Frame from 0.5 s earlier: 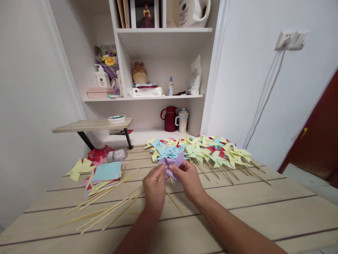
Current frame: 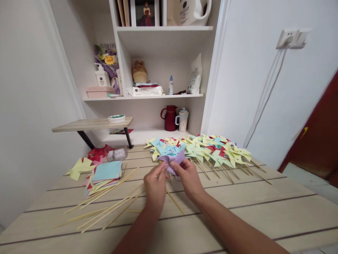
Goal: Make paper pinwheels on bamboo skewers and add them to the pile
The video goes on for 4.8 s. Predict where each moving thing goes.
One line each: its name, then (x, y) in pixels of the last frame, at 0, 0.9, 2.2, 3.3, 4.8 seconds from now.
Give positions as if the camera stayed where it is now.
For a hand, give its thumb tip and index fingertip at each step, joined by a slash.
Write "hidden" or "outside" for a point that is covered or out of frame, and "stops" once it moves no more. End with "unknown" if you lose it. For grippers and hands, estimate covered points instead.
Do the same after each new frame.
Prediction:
purple paper pinwheel: (172, 163) (175, 175) (177, 175) (196, 156) (191, 160)
left hand: (167, 166)/(167, 162) (168, 172)/(166, 164) (172, 173)/(175, 169) (135, 181)/(137, 185) (130, 180)/(131, 183)
right hand: (171, 163)/(170, 162) (180, 170)/(176, 170) (181, 169)/(179, 171) (191, 157)/(193, 155) (186, 162)/(187, 160)

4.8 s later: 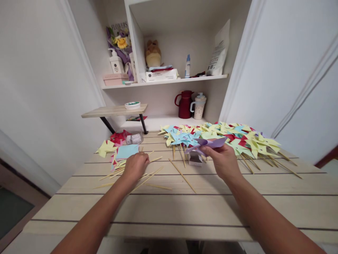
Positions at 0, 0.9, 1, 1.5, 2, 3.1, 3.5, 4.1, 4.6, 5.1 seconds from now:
purple paper pinwheel: (206, 145) (207, 146) (207, 146) (201, 146) (204, 140) (212, 138) (212, 139) (212, 139) (197, 162) (211, 162)
bamboo skewer: hidden hidden hidden hidden (183, 163) (178, 167) (180, 161) (172, 154) (175, 149) (182, 152)
left hand: (146, 160)/(147, 163) (142, 175)/(142, 178) (141, 175)/(142, 177) (146, 161)/(148, 162) (186, 149)/(185, 149) (174, 143)/(178, 142) (179, 147)/(178, 143) (180, 149)/(177, 140) (181, 149)/(181, 146) (181, 158)/(185, 150)
right hand: (201, 147)/(202, 146) (201, 149)/(203, 145) (200, 149)/(202, 145) (196, 149)/(199, 147) (204, 141)/(203, 140) (210, 139)/(210, 139) (210, 140)/(209, 140) (210, 140)/(210, 140) (194, 160)/(194, 160) (214, 158)/(212, 157)

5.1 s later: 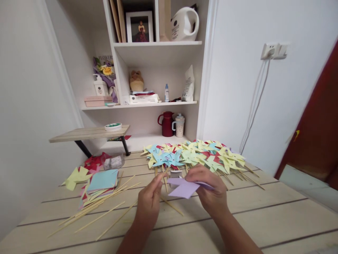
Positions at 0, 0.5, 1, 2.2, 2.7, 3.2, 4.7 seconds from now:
purple paper pinwheel: (186, 188) (182, 189) (181, 190) (183, 193) (190, 182) (181, 193) (183, 190)
bamboo skewer: (162, 177) (170, 180) (171, 184) (172, 186) (165, 181) (170, 187) (171, 186)
left hand: (160, 184)/(165, 174) (163, 191)/(170, 179) (167, 196)/(172, 187) (166, 196)/(173, 182) (163, 190)/(167, 178) (163, 195)/(171, 186) (164, 195)/(170, 182)
right hand: (189, 182)/(186, 182) (184, 183)/(183, 183) (183, 185)/(182, 185) (183, 183)/(182, 184) (185, 180)/(186, 181) (181, 187)/(180, 187) (181, 185)/(182, 186)

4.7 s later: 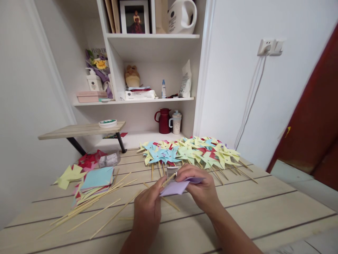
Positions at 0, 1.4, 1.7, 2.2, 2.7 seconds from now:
left hand: (160, 192)/(166, 178) (157, 190)/(162, 176) (157, 190)/(162, 177) (154, 190)/(160, 176) (154, 190)/(159, 180)

